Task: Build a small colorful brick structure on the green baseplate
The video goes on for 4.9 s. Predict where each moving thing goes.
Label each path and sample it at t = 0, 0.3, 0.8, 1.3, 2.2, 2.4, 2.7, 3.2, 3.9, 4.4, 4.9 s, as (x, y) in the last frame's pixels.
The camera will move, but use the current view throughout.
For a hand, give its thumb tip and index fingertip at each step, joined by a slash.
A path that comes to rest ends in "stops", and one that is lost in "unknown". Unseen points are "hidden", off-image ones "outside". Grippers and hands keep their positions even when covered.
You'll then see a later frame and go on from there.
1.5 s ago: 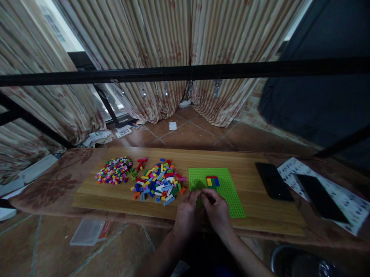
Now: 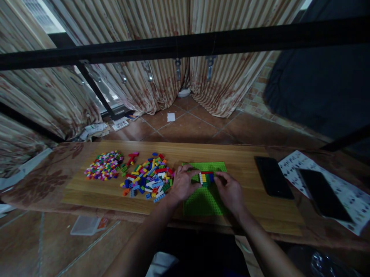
white brick: (201, 178) (200, 178) (201, 178) (201, 179) (200, 178) (199, 177) (197, 178) (153, 191) hidden hidden hidden
dark green brick: hidden hidden hidden hidden hidden hidden (165, 189) (165, 189) (165, 189) (164, 189) (214, 188)
left hand: (200, 186)/(201, 173) (200, 186)/(201, 172) (199, 185)/(201, 174) (197, 185)/(201, 173) (197, 184)/(200, 172) (198, 185)/(200, 172) (198, 184)/(198, 173) (154, 199)/(153, 186) (145, 202)/(141, 189) (144, 202)/(142, 191) (147, 202)/(145, 193)
right hand: (216, 177)/(214, 174) (208, 177)/(206, 173) (214, 176)/(212, 173) (230, 184)/(229, 177) (224, 188)/(224, 181) (224, 188)/(224, 182) (225, 188)/(225, 181) (189, 190)/(187, 184) (172, 184)/(169, 180) (166, 190)/(161, 188) (215, 195)/(216, 189)

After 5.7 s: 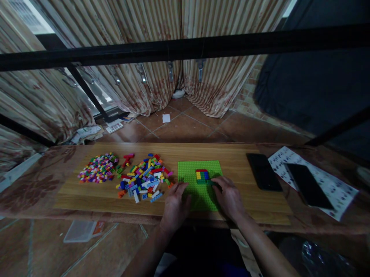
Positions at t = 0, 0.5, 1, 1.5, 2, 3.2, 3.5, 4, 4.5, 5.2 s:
left hand: (187, 196)/(190, 186) (193, 191)/(196, 181) (195, 192)/(200, 180) (202, 194)/(207, 183) (203, 192)/(208, 183) (192, 206)/(197, 197) (189, 209)/(194, 200) (156, 212)/(159, 200) (144, 213)/(147, 203) (136, 200)/(138, 195)
right hand: (215, 186)/(210, 182) (215, 184)/(209, 179) (212, 184)/(209, 180) (211, 183)/(207, 181) (210, 182)/(207, 182) (221, 195)/(217, 190) (219, 198)/(216, 193) (211, 191)/(209, 186) (167, 198)/(162, 194) (157, 192)/(152, 194)

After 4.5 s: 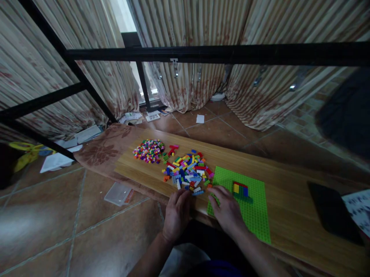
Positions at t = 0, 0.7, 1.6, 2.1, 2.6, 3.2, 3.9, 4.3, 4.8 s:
blue brick: hidden hidden hidden (262, 193) (251, 192) (251, 193) stops
left hand: (188, 201)/(191, 194) (180, 187)/(182, 183) (178, 186)/(180, 181) (201, 195)/(207, 186) (240, 205)/(249, 198) (242, 206)/(250, 199) (242, 208)/(249, 201) stops
right hand: (212, 196)/(206, 191) (200, 187)/(194, 186) (180, 173)/(181, 173) (263, 193)/(262, 190) (255, 189)/(250, 188) (255, 189)/(250, 190) (251, 189)/(247, 188) (253, 190)/(249, 189) (250, 188)/(247, 189)

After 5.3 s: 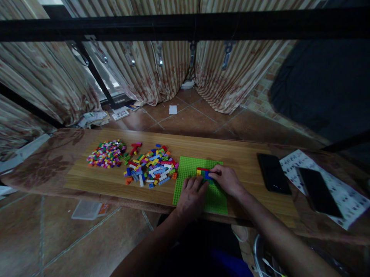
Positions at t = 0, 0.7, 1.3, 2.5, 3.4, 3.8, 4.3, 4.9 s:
blue brick: (210, 175) (212, 173) (212, 173) hidden (211, 173) (215, 168) (210, 171) (209, 175)
left hand: (204, 194)/(209, 185) (203, 194)/(209, 185) (203, 194)/(208, 184) (205, 191)/(208, 180) (204, 189)/(208, 180) (204, 188)/(207, 179) (196, 184)/(198, 172) (202, 187)/(201, 174)
right hand: (209, 174)/(209, 175) (216, 172)/(212, 172) (211, 182)/(214, 182) (210, 168)/(209, 162) (211, 177)/(212, 177) (217, 174)/(212, 173) (216, 173)/(208, 167) (210, 173)/(208, 172)

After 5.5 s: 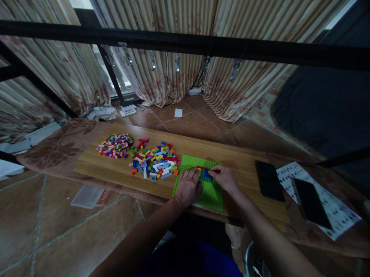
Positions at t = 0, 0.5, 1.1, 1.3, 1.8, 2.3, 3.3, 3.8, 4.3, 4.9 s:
left hand: (202, 184)/(202, 172) (208, 187)/(210, 175) (211, 184)/(212, 177) (210, 185)/(212, 176) (189, 183)/(191, 175) (187, 206)/(191, 194) (184, 211)/(187, 197) (148, 187)/(148, 178) (153, 178)/(154, 175) (151, 178)/(153, 176)
right hand: (209, 171)/(210, 172) (210, 172)/(209, 172) (210, 173)/(210, 173) (210, 171)/(210, 172) (229, 194)/(227, 187) (219, 211)/(222, 196) (218, 217)/(222, 203) (168, 185)/(164, 183) (159, 171)/(158, 171) (162, 171)/(160, 173)

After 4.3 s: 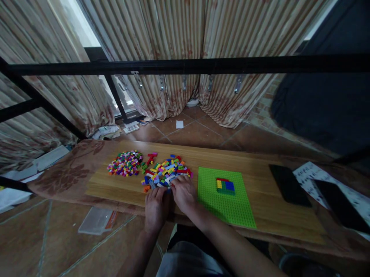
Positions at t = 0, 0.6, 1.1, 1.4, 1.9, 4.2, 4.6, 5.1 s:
left hand: (168, 193)/(168, 190) (167, 193)/(167, 191) (157, 196)/(158, 188) (150, 192)/(146, 180) (145, 188)/(144, 177) (129, 175)/(133, 167) (151, 180)/(156, 176) (164, 171)/(161, 171)
right hand: (174, 185)/(172, 186) (177, 185)/(175, 187) (197, 179)/(194, 178) (193, 176)/(190, 171) (191, 179)/(190, 175) (197, 205)/(194, 203) (187, 214)/(183, 213) (189, 215)/(184, 213)

